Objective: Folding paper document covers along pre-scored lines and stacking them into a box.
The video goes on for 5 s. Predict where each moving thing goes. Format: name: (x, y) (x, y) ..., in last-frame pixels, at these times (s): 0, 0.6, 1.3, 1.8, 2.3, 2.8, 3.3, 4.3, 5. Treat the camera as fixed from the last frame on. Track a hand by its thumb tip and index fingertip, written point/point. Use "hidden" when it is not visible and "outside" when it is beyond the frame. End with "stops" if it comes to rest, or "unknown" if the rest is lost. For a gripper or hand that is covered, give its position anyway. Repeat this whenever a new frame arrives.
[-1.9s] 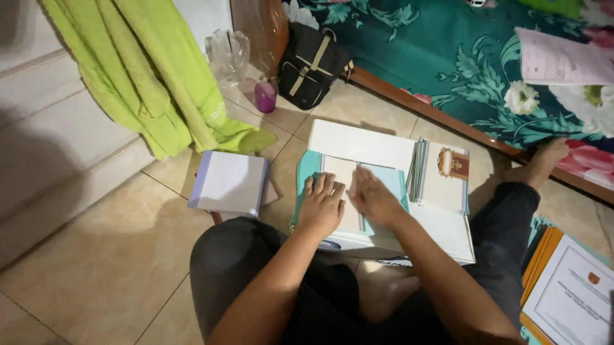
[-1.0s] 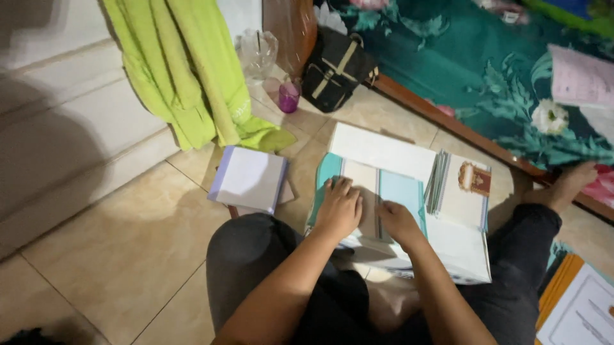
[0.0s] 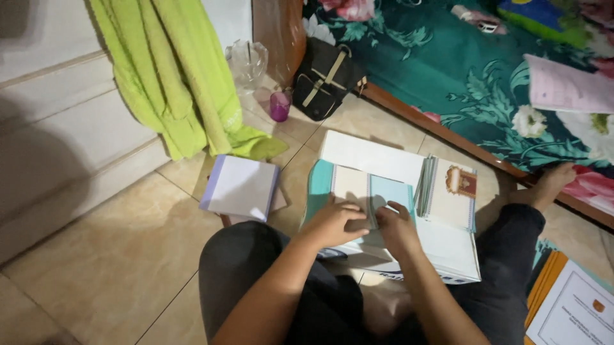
cream and light blue paper cover with brown emblem: (351, 201) (374, 203) (328, 204) (326, 205) (342, 201) (423, 190) (454, 197) stops
cream and light blue paper cover with brown emblem: (389, 194) (389, 194) (389, 194) (389, 194) (389, 194) (389, 194) (388, 200) (360, 203) (358, 202)
left hand: (368, 228)/(367, 216) (359, 219)/(359, 205) (304, 188)/(307, 163) (328, 206)/(334, 186) (326, 194)/(318, 184) (370, 206)/(371, 191) (375, 231)/(373, 212) (354, 215)/(356, 199) (345, 207)/(349, 195)
right hand: (378, 219)/(376, 212) (394, 217)/(398, 200) (334, 235)/(347, 211) (335, 195)/(340, 173) (349, 253)/(354, 228) (443, 215)/(445, 207) (427, 234)/(427, 228) (369, 222)/(368, 210) (370, 220)/(378, 215)

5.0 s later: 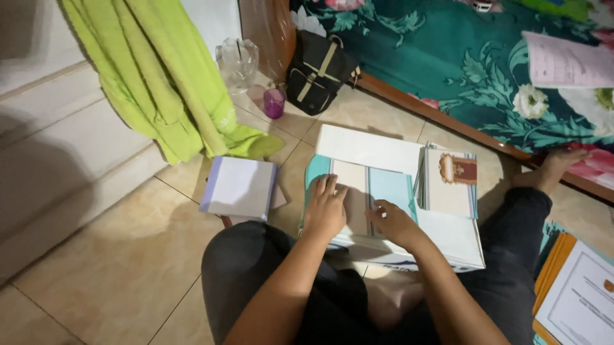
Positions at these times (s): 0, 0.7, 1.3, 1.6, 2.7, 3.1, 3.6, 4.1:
cream and light blue paper cover with brown emblem: (351, 196) (351, 196) (360, 192) (332, 201) (337, 191) (438, 172) (450, 184) (450, 184)
cream and light blue paper cover with brown emblem: (389, 191) (389, 191) (389, 191) (389, 191) (389, 191) (389, 191) (380, 193) (362, 192)
left hand: (341, 201)/(344, 188) (370, 239)/(368, 199) (351, 224)/(348, 209) (310, 185)/(306, 158) (325, 186)/(319, 181) (368, 204)/(373, 194) (377, 224)/(374, 205) (358, 191)/(351, 172)
right hand: (367, 212)/(376, 206) (374, 199)/(372, 204) (380, 188)/(362, 191) (346, 237)/(347, 209) (346, 220)/(359, 193) (451, 193)/(463, 172) (402, 217)/(417, 209) (358, 237)/(360, 215)

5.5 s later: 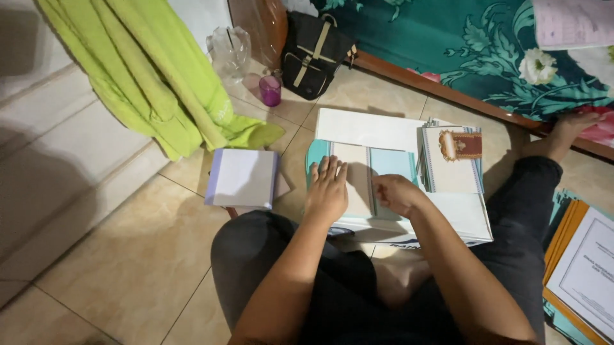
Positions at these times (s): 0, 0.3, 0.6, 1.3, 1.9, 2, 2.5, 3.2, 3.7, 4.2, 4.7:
cream and light blue paper cover with brown emblem: (351, 179) (349, 180) (378, 174) (341, 187) (340, 186) (343, 180) (404, 162) (457, 158) stops
cream and light blue paper cover with brown emblem: (390, 167) (390, 167) (390, 167) (390, 167) (390, 167) (390, 167) (390, 167) (377, 178) (341, 183) (344, 181) (348, 188)
left hand: (343, 184)/(344, 166) (369, 211)/(352, 171) (366, 205)/(359, 180) (331, 177)/(330, 160) (347, 190)/(345, 171) (356, 223)/(353, 182) (391, 211)/(403, 201) (375, 203)/(373, 185) (352, 174)/(345, 144) (351, 185)/(351, 169) (324, 178)/(307, 163)
right hand: (373, 179)/(372, 185) (373, 172)/(374, 180) (390, 181)/(395, 175) (352, 217)/(355, 194) (361, 231)/(362, 201) (372, 232)/(369, 208) (431, 192)/(433, 178) (406, 196)/(419, 187) (359, 220)/(362, 197) (356, 178)/(361, 157) (363, 213)/(370, 199)

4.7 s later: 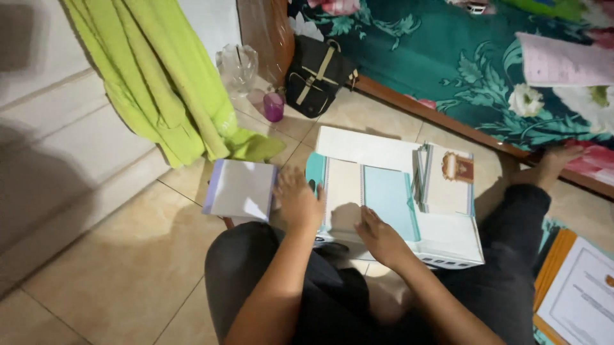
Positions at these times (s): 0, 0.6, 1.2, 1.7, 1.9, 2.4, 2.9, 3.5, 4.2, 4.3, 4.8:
cream and light blue paper cover with brown emblem: (343, 196) (369, 183) (325, 192) (324, 192) (322, 192) (374, 178) (445, 175) stops
cream and light blue paper cover with brown emblem: (386, 197) (386, 197) (386, 197) (386, 197) (386, 197) (386, 197) (386, 197) (368, 182) (323, 181) (314, 187) (337, 185)
left hand: (320, 187)/(304, 171) (338, 195)/(332, 183) (309, 174)/(308, 158) (331, 194)/(335, 178) (325, 189)/(323, 173) (341, 181)/(336, 176) (361, 196)/(365, 187) (374, 213)/(372, 193) (347, 190)/(347, 171) (344, 181)/(344, 158) (348, 199)/(349, 183)
right hand: (356, 222)/(364, 210) (385, 207)/(398, 189) (339, 239)/(344, 207) (339, 188)/(340, 168) (347, 244)/(346, 212) (377, 217)/(390, 198) (465, 192)/(473, 188) (397, 210)/(405, 203) (351, 237)/(360, 203) (351, 235)/(358, 205) (352, 182)/(361, 162)

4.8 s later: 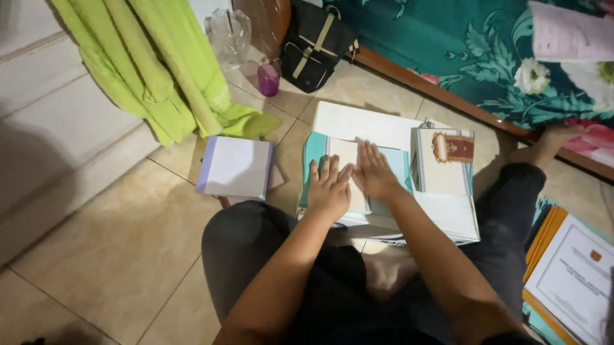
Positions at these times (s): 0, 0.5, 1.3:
left hand: (349, 186)/(350, 169) (320, 169)/(301, 152) (333, 170)/(325, 155)
right hand: (354, 169)/(363, 148) (356, 202)/(366, 185) (350, 208)/(351, 190)

